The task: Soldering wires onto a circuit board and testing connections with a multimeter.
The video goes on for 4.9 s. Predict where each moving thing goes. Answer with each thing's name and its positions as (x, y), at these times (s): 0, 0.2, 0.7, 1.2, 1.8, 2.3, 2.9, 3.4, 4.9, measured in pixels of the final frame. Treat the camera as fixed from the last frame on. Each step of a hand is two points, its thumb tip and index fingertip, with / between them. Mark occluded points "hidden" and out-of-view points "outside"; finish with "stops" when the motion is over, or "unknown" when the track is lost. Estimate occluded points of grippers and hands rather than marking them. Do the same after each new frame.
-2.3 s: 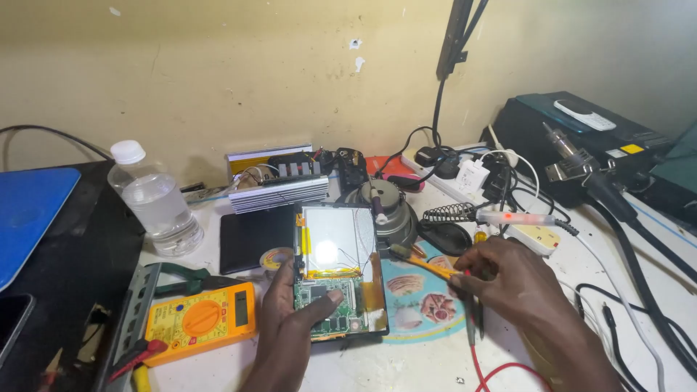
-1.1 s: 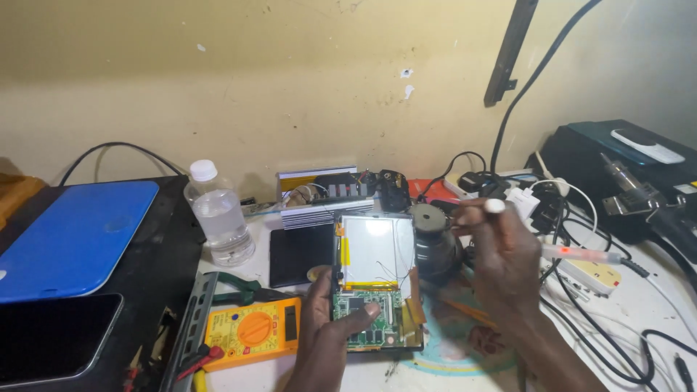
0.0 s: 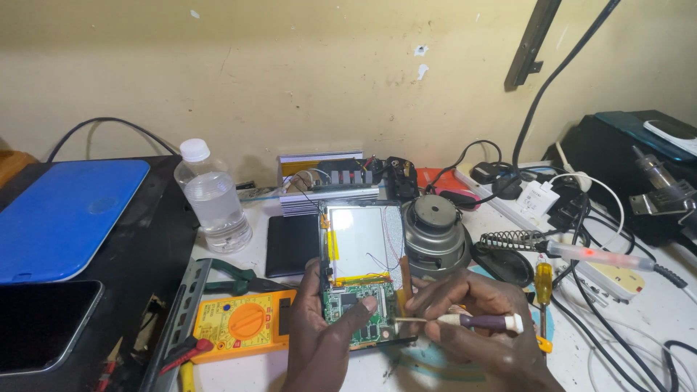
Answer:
purple and white precision screwdriver: (466, 320) (454, 313) (453, 309) (453, 313) (445, 329) (506, 280) (453, 310) (475, 297) (446, 314)
right hand: (425, 325)/(430, 318) (418, 310)/(420, 308) (417, 302)/(420, 304) (419, 306)/(420, 308) (416, 330)/(413, 330) (460, 277)/(457, 263) (417, 316)/(406, 300) (423, 295)/(425, 286) (403, 297)/(402, 292)

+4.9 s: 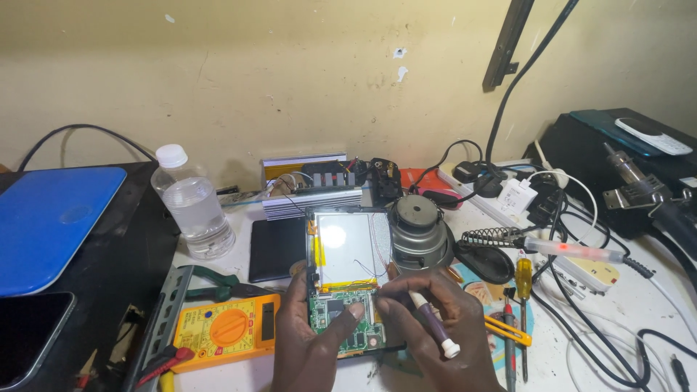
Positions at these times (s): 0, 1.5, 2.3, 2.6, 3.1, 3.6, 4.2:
opened tablet with green circuit board: (352, 283) (349, 285) (346, 285) (345, 285) (343, 287) (349, 285) (371, 295)
purple and white precision screwdriver: (427, 314) (428, 329) (417, 328) (412, 329) (402, 327) (449, 302) (456, 280)
left hand: (359, 302)/(328, 260) (356, 305)/(329, 259) (355, 309)/(312, 259) (355, 309)/(313, 259) (352, 310)/(305, 262) (355, 308)/(324, 263) (381, 324)/(353, 268)
right hand: (384, 299)/(383, 294) (385, 321)/(376, 310) (376, 326)/(371, 298) (370, 324)/(365, 305) (364, 326)/(360, 304) (404, 298)/(400, 287) (411, 286)/(416, 264)

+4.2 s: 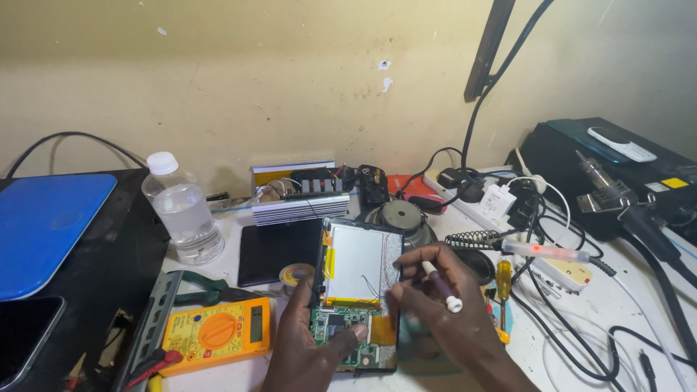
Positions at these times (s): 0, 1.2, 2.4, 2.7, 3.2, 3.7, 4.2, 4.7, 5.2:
opened tablet with green circuit board: (357, 296) (379, 314) (393, 324) (393, 344) (368, 362) (386, 302) (400, 301) (398, 301) (392, 301)
purple and white precision screwdriver: (438, 281) (465, 264) (501, 280) (502, 296) (433, 308) (470, 290) (490, 295) stops
left hand: (366, 324)/(340, 271) (375, 340)/(357, 291) (366, 333)/(345, 292) (360, 312)/(357, 285) (359, 299)/(365, 282) (352, 282)/(347, 253) (368, 288)/(377, 255) stops
right hand: (395, 287)/(400, 266) (427, 297)/(418, 250) (445, 284)/(455, 267) (453, 298)/(455, 295) (389, 311)/(393, 313) (427, 266)/(431, 267) (448, 268)/(448, 261) (446, 269)/(448, 266) (440, 268)/(444, 265)

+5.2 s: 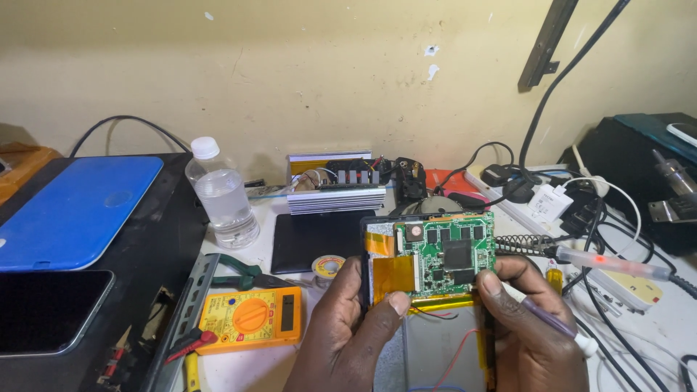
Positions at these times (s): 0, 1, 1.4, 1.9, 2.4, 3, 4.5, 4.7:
opened tablet with green circuit board: (429, 305) (452, 285) (472, 282) (465, 284) (455, 290) (433, 299) (408, 365) (411, 363)
purple and white precision screwdriver: (538, 311) (561, 298) (584, 302) (578, 307) (561, 309) (561, 305) (461, 313) (470, 310)
left hand: (404, 288)/(412, 249) (448, 367)/(412, 281) (435, 356)/(433, 341) (432, 339)/(429, 335) (436, 334)/(421, 326) (423, 334)/(413, 326) (388, 341)/(391, 337) (391, 339)/(392, 336)
right hand: (484, 274)/(488, 271) (515, 258)/(506, 259) (536, 261)/(536, 263) (528, 265)/(526, 263) (515, 270)/(512, 267) (478, 273)/(482, 270) (493, 327)/(502, 323) (508, 337)/(525, 338)

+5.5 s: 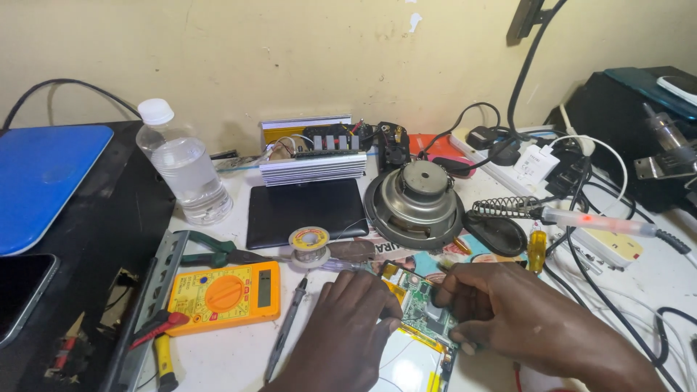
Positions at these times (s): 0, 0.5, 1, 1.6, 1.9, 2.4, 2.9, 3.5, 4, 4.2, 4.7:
opened tablet with green circuit board: (414, 340) (398, 332) (391, 334) (388, 346) stops
soldering iron with translucent handle: (582, 220) (582, 220) (582, 220) (582, 220) (582, 220) (582, 220) (641, 223) (541, 328) (531, 335) (528, 335) (532, 328)
right hand: (452, 335)/(443, 314) (436, 319)/(430, 311) (402, 319)/(401, 322) (402, 327)/(404, 326) (400, 322)/(402, 323) (571, 245)/(570, 250) outside/(672, 205) (542, 313)/(547, 322) (527, 321)/(530, 327) (523, 323)/(527, 329) (535, 313)/(534, 322)

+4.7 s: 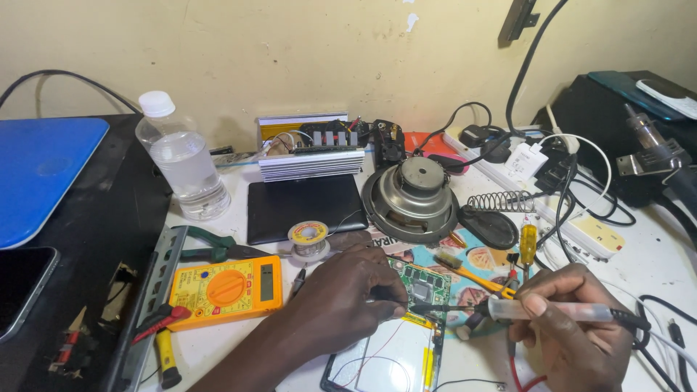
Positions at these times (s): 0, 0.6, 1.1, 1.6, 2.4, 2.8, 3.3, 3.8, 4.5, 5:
soldering iron with translucent handle: (528, 310) (524, 310) (524, 316) (537, 301) (483, 286) (451, 295) (460, 286) (458, 294) (542, 290) (527, 310)
right hand: (532, 294)/(530, 304) (527, 296)/(527, 305) (529, 312)/(523, 312) (548, 298)/(538, 296) (444, 310)/(450, 278) (418, 311)/(418, 287) (456, 301)/(431, 287) (451, 321)/(432, 295) (546, 288)/(532, 279) (534, 306)/(516, 303)

